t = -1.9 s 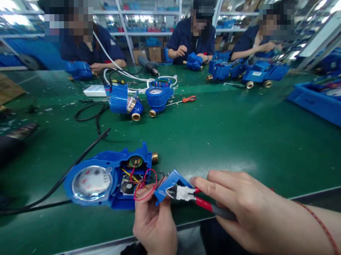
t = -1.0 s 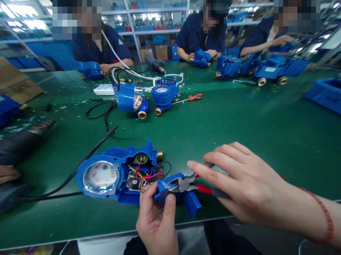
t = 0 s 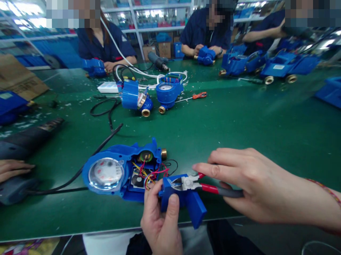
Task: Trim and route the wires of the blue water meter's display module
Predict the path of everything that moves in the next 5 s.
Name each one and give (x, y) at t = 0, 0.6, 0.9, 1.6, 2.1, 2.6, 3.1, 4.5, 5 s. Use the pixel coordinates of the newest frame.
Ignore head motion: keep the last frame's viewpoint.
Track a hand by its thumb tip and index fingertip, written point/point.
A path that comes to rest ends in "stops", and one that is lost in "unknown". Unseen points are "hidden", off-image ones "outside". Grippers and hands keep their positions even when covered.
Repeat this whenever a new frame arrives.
red and grey handled cutting pliers: (201, 183) (202, 181) (203, 179) (220, 156) (202, 155) (205, 155) (199, 153) (188, 146) (188, 146)
blue LCD display module with wires: (181, 196) (181, 196) (182, 196) (183, 194) (177, 211) (152, 229) (110, 243) (174, 214) (176, 187)
left hand: (170, 192)/(156, 182) (171, 193)/(157, 182) (171, 193)/(159, 185) (174, 193)/(164, 188) (167, 210)/(159, 192) (127, 203)/(137, 222) (97, 216)/(112, 212) (155, 212)/(168, 198) (175, 210)/(172, 192)
right hand: (216, 183)/(197, 175) (234, 184)/(217, 191) (238, 186)/(221, 192) (232, 163)/(213, 147) (207, 162)/(199, 147) (207, 164)/(200, 147) (212, 165)/(196, 152) (190, 240)/(158, 188) (182, 212)/(174, 162)

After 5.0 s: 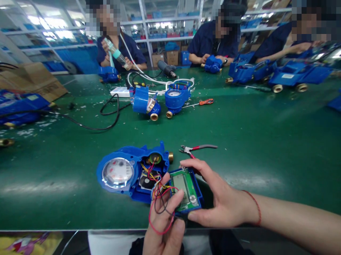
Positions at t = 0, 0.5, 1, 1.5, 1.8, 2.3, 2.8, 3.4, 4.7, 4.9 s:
blue LCD display module with wires: (184, 190) (189, 186) (194, 173) (193, 171) (200, 171) (200, 178) (196, 180) (197, 174) stops
blue water meter body: (134, 172) (134, 172) (139, 177) (142, 167) (141, 172) (139, 180) stops
right hand: (189, 215)/(183, 165) (193, 206)/(189, 166) (194, 190)/(196, 157) (192, 188)/(195, 150) (199, 165)/(191, 165) (197, 156)/(201, 188) (208, 189)/(190, 171) (196, 158)/(190, 168) (196, 160)/(193, 163) (196, 161)/(191, 164)

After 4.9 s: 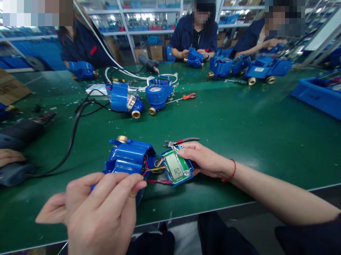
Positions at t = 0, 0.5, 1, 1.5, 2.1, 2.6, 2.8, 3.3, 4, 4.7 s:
blue LCD display module with wires: (177, 166) (178, 171) (178, 172) (177, 175) (177, 173) (176, 164) (177, 168) (181, 166) (182, 170) (175, 174)
left hand: (132, 183)/(138, 181) (135, 189)/(136, 172) unknown
right hand: (173, 154)/(173, 159) (174, 159)/(177, 164) (176, 161)/(183, 167) (174, 171)/(189, 171) (174, 161)/(181, 167) (182, 183)/(166, 146) (182, 151)/(169, 157) (181, 159)/(169, 166) (181, 152)/(173, 177) (181, 203)/(166, 161)

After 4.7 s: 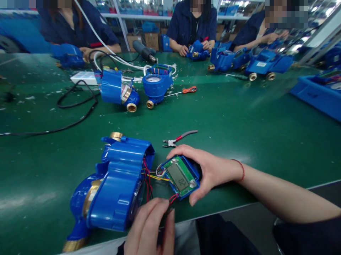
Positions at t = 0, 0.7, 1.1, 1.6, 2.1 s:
blue LCD display module with wires: (181, 176) (178, 175) (175, 169) stops
left hand: (165, 209)/(166, 202) (171, 197)/(175, 199) (168, 193)/(174, 191) (171, 194)/(179, 180) (168, 194)/(177, 185)
right hand: (189, 210)/(169, 162) (183, 199)/(166, 163) (180, 192)/(163, 152) (180, 192)/(165, 153) (180, 195)/(164, 153)

